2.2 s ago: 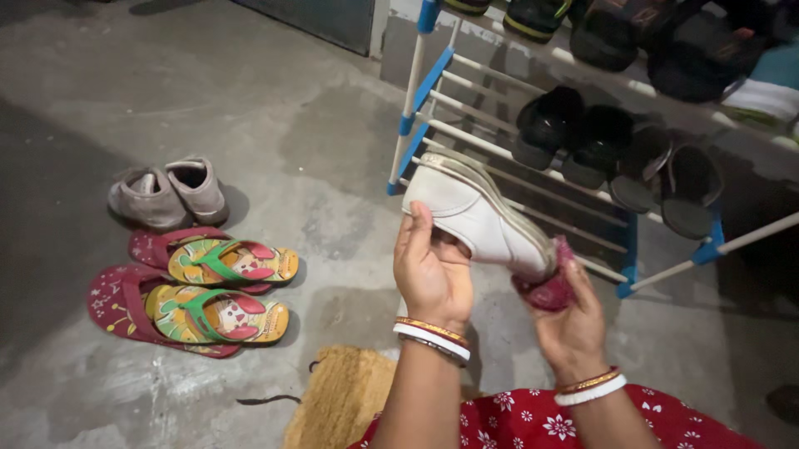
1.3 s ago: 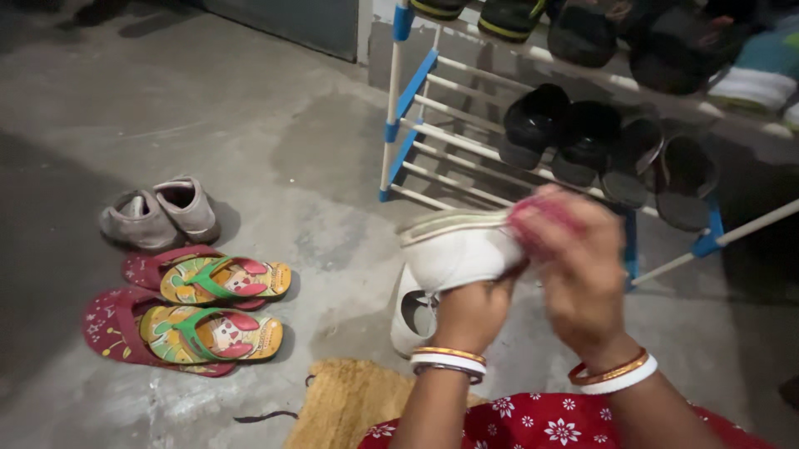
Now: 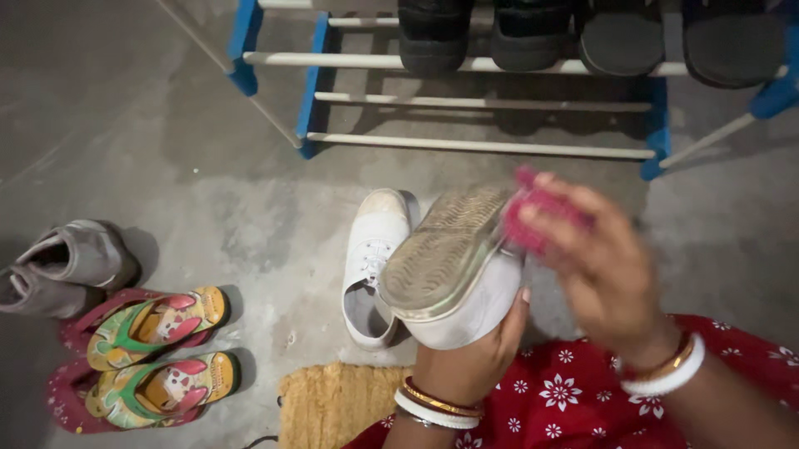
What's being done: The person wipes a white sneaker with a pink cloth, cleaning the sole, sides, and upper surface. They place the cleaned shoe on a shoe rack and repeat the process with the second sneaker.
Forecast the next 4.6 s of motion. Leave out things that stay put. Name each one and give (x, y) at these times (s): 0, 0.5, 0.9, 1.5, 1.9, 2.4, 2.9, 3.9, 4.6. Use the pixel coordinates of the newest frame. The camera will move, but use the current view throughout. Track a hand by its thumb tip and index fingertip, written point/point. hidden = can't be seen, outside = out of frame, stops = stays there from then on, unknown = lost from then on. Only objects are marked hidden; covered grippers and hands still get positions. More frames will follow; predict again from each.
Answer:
white sneaker: (454, 267) (445, 276) (444, 289) (451, 290) (445, 285) (439, 279) (434, 280) (448, 278) (435, 275)
pink cloth: (537, 217) (549, 199) (521, 241) (517, 245) (538, 234) (555, 204) (549, 200) (482, 257) (473, 249)
left hand: (522, 295)/(514, 256) (511, 301)/(504, 257) (523, 314)/(517, 269) (527, 315)/(521, 272) (510, 311)/(505, 276) (500, 306)/(503, 286) (472, 301)/(469, 263) (445, 288)/(473, 299) (407, 283)/(435, 266)
right hand: (551, 249)/(528, 214) (561, 227)/(540, 190) (541, 270)/(503, 248) (540, 279)/(502, 258) (565, 277)/(534, 238) (563, 235)/(551, 193) (562, 237)/(536, 200) (495, 296)/(461, 269) (486, 292)/(455, 266)

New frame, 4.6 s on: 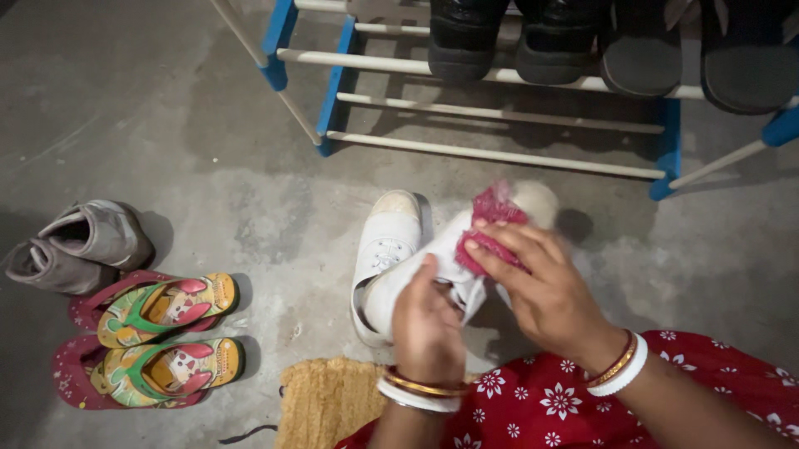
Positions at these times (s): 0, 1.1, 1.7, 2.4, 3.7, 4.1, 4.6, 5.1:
white sneaker: (452, 258) (449, 276) (448, 234) (443, 239) (467, 257) (468, 265) (481, 252) (477, 248)
pink cloth: (491, 233) (532, 231) (501, 247) (503, 250) (538, 203) (535, 208) (560, 206) (584, 207)
left hand: (425, 266)/(452, 250) (481, 272)/(504, 301) (387, 253)/(419, 233) (393, 251)/(416, 230) (409, 259)/(434, 243) (426, 259)/(451, 246) (421, 258)/(442, 241) (432, 252)/(449, 241)
right hand: (502, 277)/(473, 249) (546, 254)/(519, 229) (520, 272)/(487, 262) (523, 268)/(491, 252) (556, 231)/(529, 198) (541, 235)/(515, 204) (556, 231)/(538, 198) (573, 216)/(564, 189)

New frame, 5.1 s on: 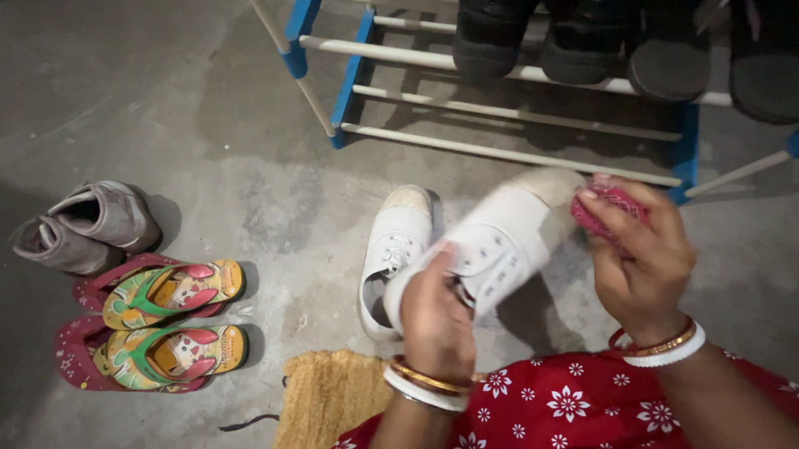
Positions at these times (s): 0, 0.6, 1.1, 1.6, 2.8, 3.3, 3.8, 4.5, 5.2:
white sneaker: (489, 247) (468, 224) (469, 223) (500, 235) (464, 273) (456, 262) (457, 259) (466, 255) (464, 264)
pink cloth: (604, 210) (575, 209) (556, 216) (581, 213) (540, 241) (556, 232) (546, 231) (570, 225) (527, 242)
left hand: (445, 248)/(461, 239) (429, 247)/(435, 232) (423, 246)/(439, 233) (449, 258)/(466, 242) (527, 283)/(527, 279) (503, 280)/(507, 294) (493, 269)/(486, 294) (515, 289)/(509, 300) (508, 293)/(520, 266)
right hand: (591, 218)/(585, 190) (572, 230)/(555, 203) (554, 236)/(537, 211) (566, 227)/(568, 195) (545, 263)/(517, 237) (560, 251)/(538, 225) (553, 248)/(529, 228) (584, 236)/(553, 215) (547, 271)/(507, 243)

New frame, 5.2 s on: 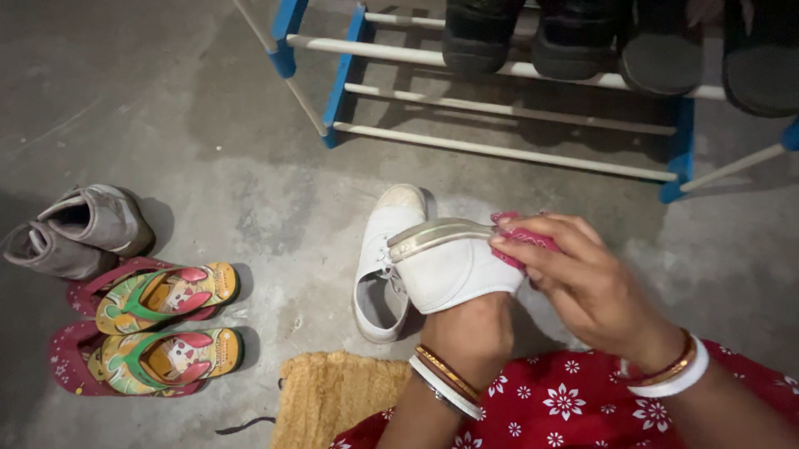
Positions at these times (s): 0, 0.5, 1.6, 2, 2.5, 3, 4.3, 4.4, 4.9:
white sneaker: (459, 264) (454, 258) (449, 237) (481, 248) (509, 232) (482, 234) (462, 259) stops
pink cloth: (522, 242) (543, 228) (507, 255) (522, 236) (548, 225) (513, 258) (499, 276) (504, 264) (501, 265)
left hand: (503, 293)/(516, 266) (514, 281)/(516, 267) (417, 240)/(429, 247) (459, 253)/(474, 250) (463, 259)/(486, 243) (430, 254)/(463, 238) (450, 292)/(452, 288) (447, 292)/(448, 291) (447, 289)/(446, 258)
right hand: (542, 271)/(502, 244) (554, 246)/(526, 219) (515, 289)/(484, 273) (519, 260)/(500, 228) (548, 251)/(527, 221) (519, 278)/(496, 249) (511, 280)/(482, 255) (511, 270)/(489, 244) (508, 275)/(486, 245)

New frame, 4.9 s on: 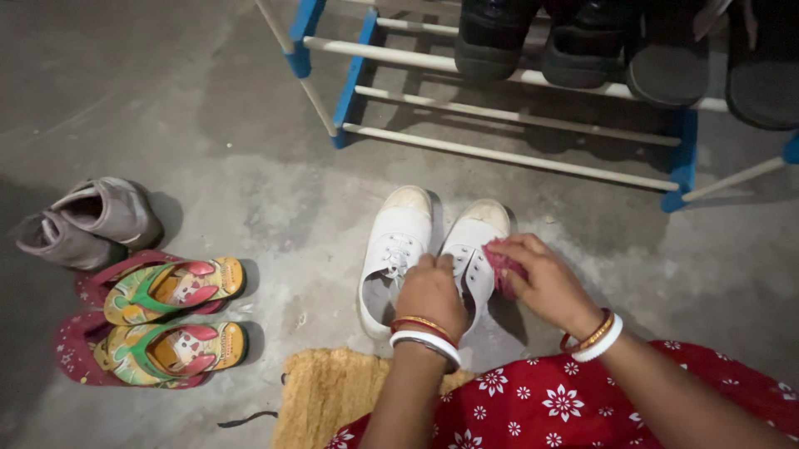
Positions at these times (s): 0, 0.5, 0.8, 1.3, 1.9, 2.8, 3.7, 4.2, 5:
white sneaker: (468, 259) (468, 257) (470, 253) (475, 252) (473, 258) (470, 260) (472, 257) (475, 262) (450, 233)
pink cloth: (504, 266) (504, 271) (498, 289) (495, 295) (494, 292) (490, 263) (483, 274) (506, 258) (489, 282)
left hand: (450, 289)/(450, 258) (445, 286)/(447, 272) (446, 280)/(446, 267) (460, 274)/(468, 252) (460, 279)/(444, 241) (469, 281)/(437, 240) (459, 285)/(450, 245) (464, 273)/(479, 252) (408, 238)/(417, 202)
right hand: (511, 276)/(489, 246) (510, 273)/(488, 246) (505, 292)/(477, 271) (499, 296)/(480, 273) (502, 300)/(473, 284) (481, 283)/(473, 247) (495, 291)/(473, 279) (504, 271)/(488, 249) (499, 308)/(471, 295)

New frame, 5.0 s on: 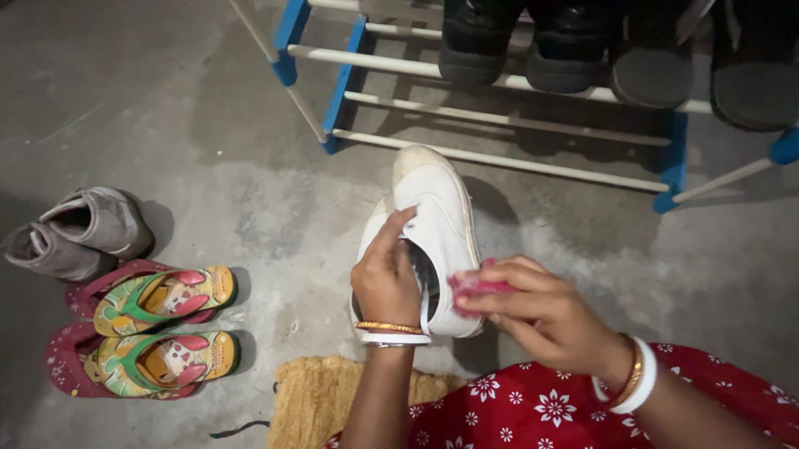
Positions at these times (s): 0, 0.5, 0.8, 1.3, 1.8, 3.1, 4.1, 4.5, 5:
white sneaker: (439, 239) (454, 242) (455, 244) (424, 241) (413, 246) (472, 251) stops
pink cloth: (478, 289) (494, 245) (515, 241) (483, 277) (470, 320) (505, 266) (500, 265) stops
left hand: (397, 245)/(406, 209) (406, 245)/(414, 207) (406, 240)/(419, 203) (376, 237)/(379, 206) (377, 238)/(378, 217) (464, 270)/(476, 245) (481, 299)/(477, 302) (470, 293)/(469, 299) (481, 292)/(470, 272)
right hand: (489, 315)/(460, 303) (504, 282)/(481, 249) (532, 263)/(513, 230) (482, 320)/(463, 287) (473, 349)/(458, 343) (495, 288)/(490, 242) (493, 277)/(489, 249) (490, 281)/(484, 255) (503, 280)/(478, 258)

